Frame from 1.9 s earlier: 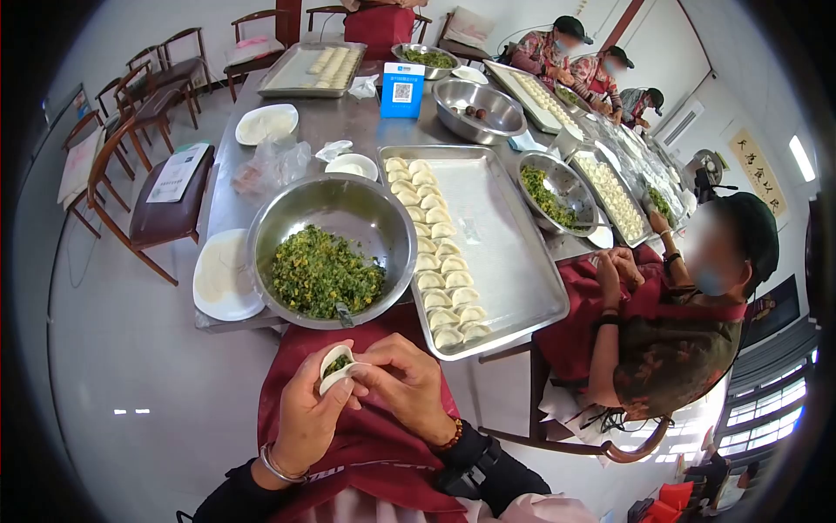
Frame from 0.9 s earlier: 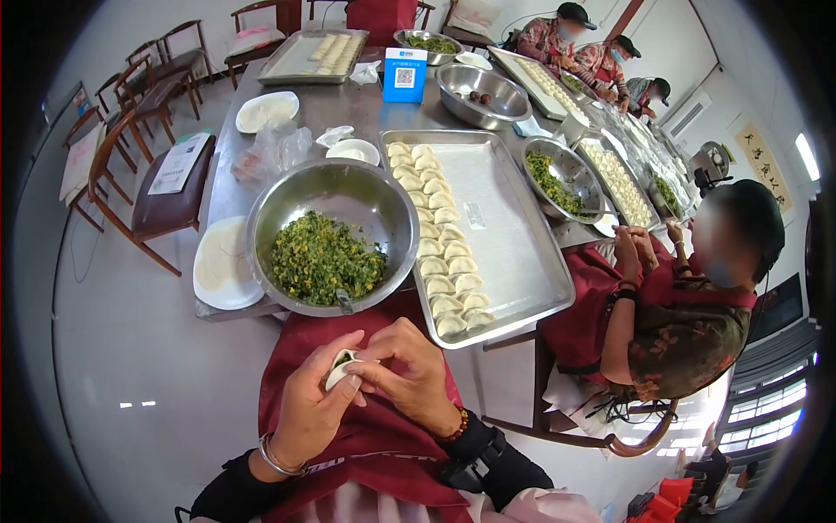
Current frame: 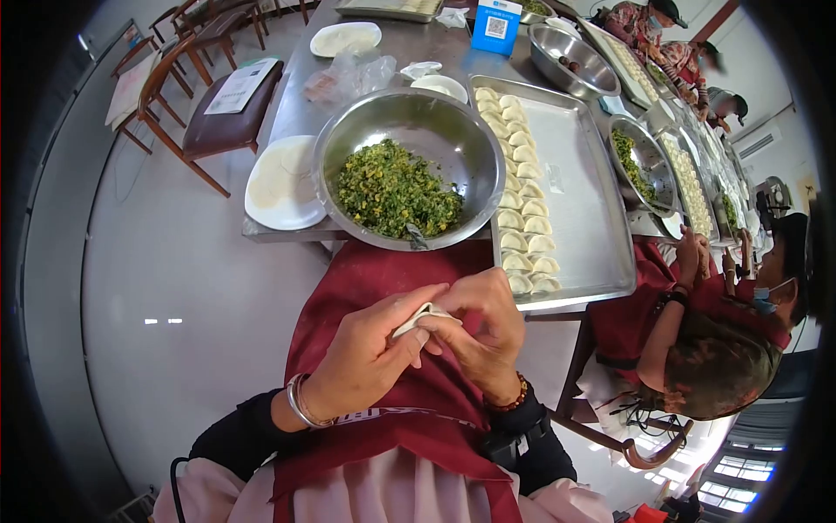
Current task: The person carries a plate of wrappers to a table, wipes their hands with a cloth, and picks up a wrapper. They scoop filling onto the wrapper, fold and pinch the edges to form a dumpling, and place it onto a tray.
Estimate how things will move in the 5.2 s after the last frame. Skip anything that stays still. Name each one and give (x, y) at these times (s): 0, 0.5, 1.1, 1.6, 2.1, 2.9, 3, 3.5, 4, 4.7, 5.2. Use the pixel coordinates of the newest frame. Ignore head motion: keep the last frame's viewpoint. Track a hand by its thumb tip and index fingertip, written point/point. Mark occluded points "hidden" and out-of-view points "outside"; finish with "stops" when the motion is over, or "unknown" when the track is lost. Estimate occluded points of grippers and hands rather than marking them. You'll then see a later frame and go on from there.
white filled dumpling: (423, 319) (415, 319) (413, 318) (403, 323) (406, 324) (410, 330) (411, 330) (410, 331) (413, 339) (412, 342) (406, 334)
left hand: (422, 338)/(438, 285) (419, 330)/(428, 287) (419, 333)/(425, 290) (418, 335)/(419, 284) (411, 332)/(418, 278) (409, 336)/(419, 281) (412, 336)/(419, 288) (407, 331)/(421, 286) (414, 335)/(425, 319) (413, 338)/(420, 328) (413, 334)/(421, 312)
right hand: (425, 319)/(440, 305) (422, 322)/(439, 305) (415, 324)/(433, 307) (416, 329)/(424, 310) (410, 326)/(415, 308) (411, 326)/(415, 313) (413, 331)/(418, 321) (411, 325)/(418, 313) (404, 325)/(408, 313) (402, 326)/(402, 314) (401, 327)/(395, 312)

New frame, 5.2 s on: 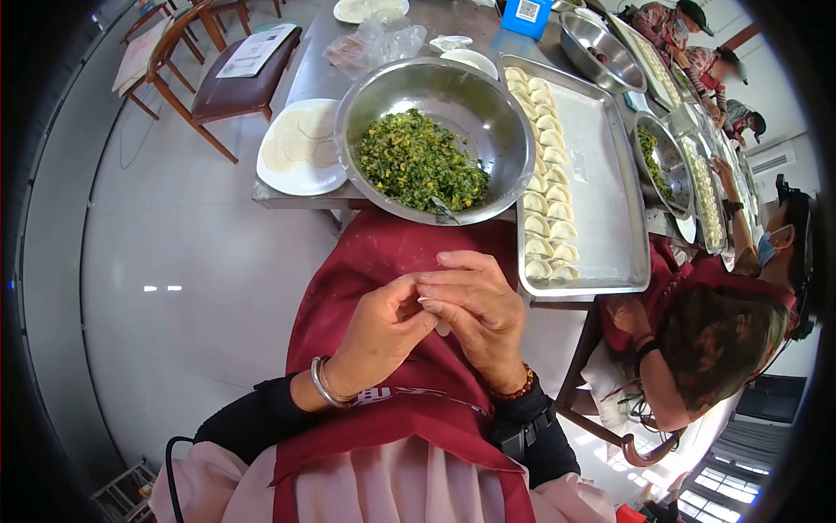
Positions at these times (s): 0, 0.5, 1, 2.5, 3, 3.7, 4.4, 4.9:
left hand: (440, 314)/(449, 291) (437, 309)/(439, 281) (442, 315)/(446, 284) (442, 324)/(455, 298) (442, 327)/(457, 310) (436, 315)/(459, 293) (429, 308)/(457, 304) (440, 321)/(456, 307)
right hand: (430, 305)/(425, 289) (432, 303)/(430, 284) (431, 315)/(426, 290) (438, 305)/(436, 282) (439, 305)/(442, 290) (442, 304)/(445, 278) (440, 306)/(438, 290) (443, 309)/(441, 286)

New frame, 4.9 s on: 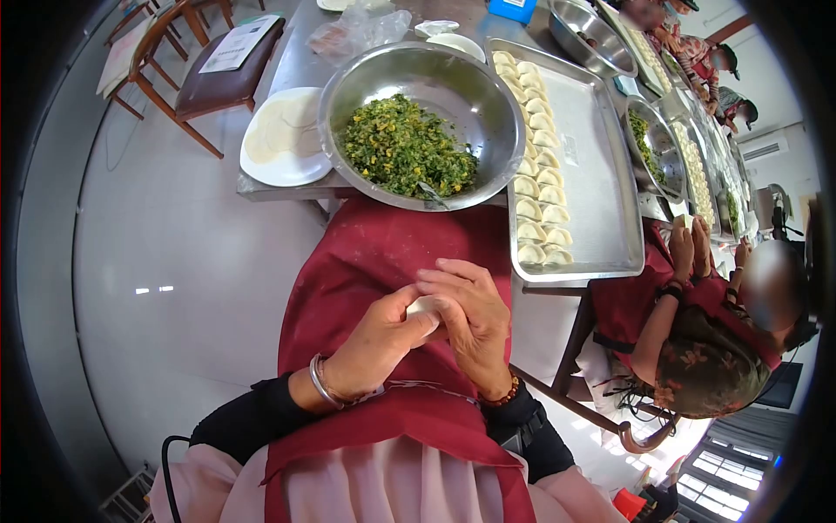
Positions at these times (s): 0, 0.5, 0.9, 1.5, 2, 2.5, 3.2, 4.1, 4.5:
white filled dumpling: (426, 309) (434, 309) (427, 308) (446, 300) (498, 296) (589, 248) (583, 256) stops
left hand: (432, 311)/(448, 296) (440, 315)/(448, 294) (438, 314)/(450, 299) (439, 306)/(451, 294) (460, 313)/(470, 307) (448, 310)/(461, 297) (443, 314)/(457, 298) (400, 300)/(416, 286) (278, 161)/(286, 151)
right hand: (435, 298)/(431, 274) (434, 311)/(436, 277) (437, 308)/(437, 289) (441, 290)/(440, 268) (497, 281)/(484, 270) (591, 245)/(589, 233) (587, 258)/(580, 247) (584, 255)/(582, 245) (600, 251)/(599, 235)

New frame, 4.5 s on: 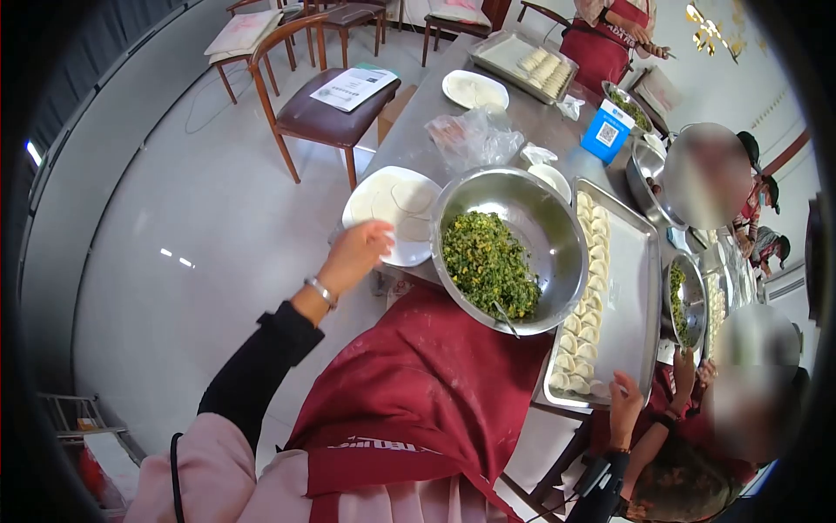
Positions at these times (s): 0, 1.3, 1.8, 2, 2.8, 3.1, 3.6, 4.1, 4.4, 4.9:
flat metal filling spatula: (506, 319) (552, 270) (546, 261) (553, 261) (496, 316) (547, 289) (539, 306) (547, 309) (526, 315) (526, 317)
round white dumpling wrapper: (413, 197) (406, 185) (434, 223) (442, 234) (481, 266) (478, 283) (474, 297) (476, 301) (474, 303) (471, 307)
left hand: (387, 239)/(393, 230) (389, 172)/(395, 173) (423, 209)/(434, 209) (434, 219)/(446, 221) (466, 245)/(490, 248) (467, 254)/(491, 256) (457, 271)/(487, 271) (463, 275)/(490, 277) (459, 278)/(487, 279) (458, 282)/(485, 286)
right hand: (614, 387)/(617, 374) (561, 259)/(553, 262) (556, 254)/(543, 253) (565, 256)/(551, 254) (492, 319)/(494, 299) (574, 291)/(555, 280) (558, 306)/(542, 296) (569, 314)/(552, 302) (564, 313)/(542, 306) (553, 314)/(536, 308)

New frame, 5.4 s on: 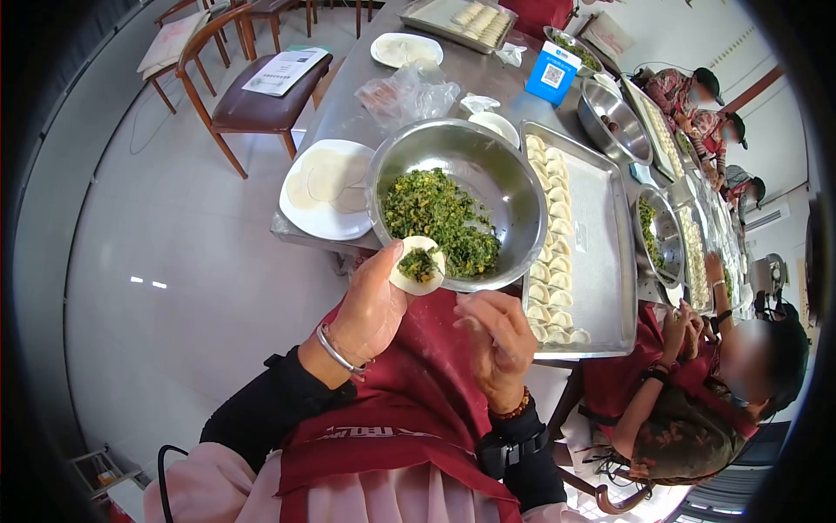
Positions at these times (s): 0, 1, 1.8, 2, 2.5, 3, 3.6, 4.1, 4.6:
flat metal filling spatula: (488, 277) (501, 287) (480, 297) (484, 301) (473, 302) (483, 293) (475, 279) stops
round white dumpling wrapper: (418, 264) (425, 287) (431, 308) (428, 305) (428, 304) (424, 304) (422, 310) (433, 325) (436, 335)
left hand: (392, 244)/(425, 242) (404, 262)/(441, 261) (415, 281)/(450, 284) (412, 278)/(446, 283) (409, 280)/(443, 283) (405, 282)/(438, 280) (404, 294)/(432, 286) (418, 314)/(445, 304) (452, 347)/(458, 319)
right hand: (467, 316)/(465, 299) (541, 279)/(515, 276) (511, 285)/(496, 285) (517, 290)/(501, 291) (504, 290)/(487, 288) (518, 286)/(501, 286) (473, 301)/(480, 275) (444, 334)/(447, 324) (458, 335)/(470, 324)

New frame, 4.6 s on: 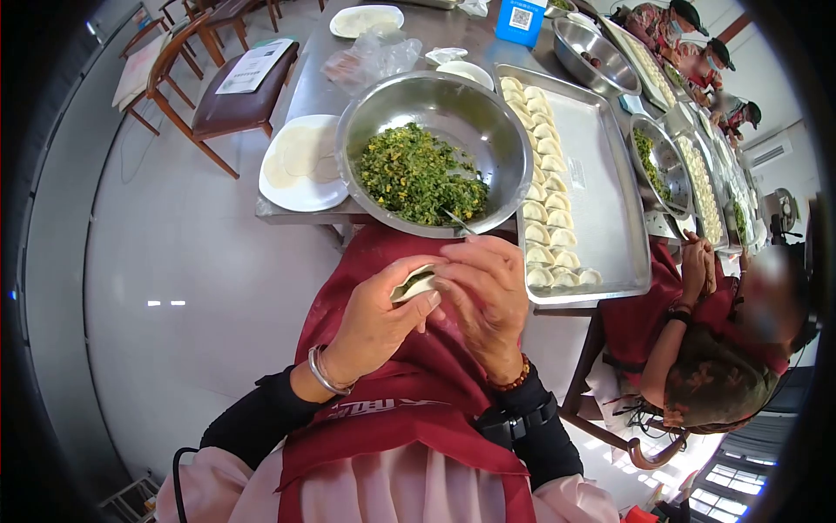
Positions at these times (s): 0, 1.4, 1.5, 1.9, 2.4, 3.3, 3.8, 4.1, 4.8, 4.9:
round white dumpling wrapper: (415, 284) (436, 297) (435, 299) (438, 305) (431, 308) (444, 312) (439, 314) (444, 308) stops
left hand: (435, 294)/(440, 264) (450, 308)/(452, 260) (452, 315)/(458, 268) (451, 321)/(462, 273) (447, 322)/(457, 278) (448, 331)/(462, 278) (451, 328)/(458, 282) (448, 324)/(456, 273) (443, 327)/(451, 276) (440, 325)/(451, 271)
right hand: (441, 281)/(447, 264) (458, 287)/(471, 272) (456, 303)/(464, 288) (450, 309)/(467, 288) (451, 310)/(464, 296) (449, 314)/(470, 299) (447, 317)/(459, 300) (443, 315)/(466, 296) (442, 315)/(462, 295) (440, 318)/(460, 299)

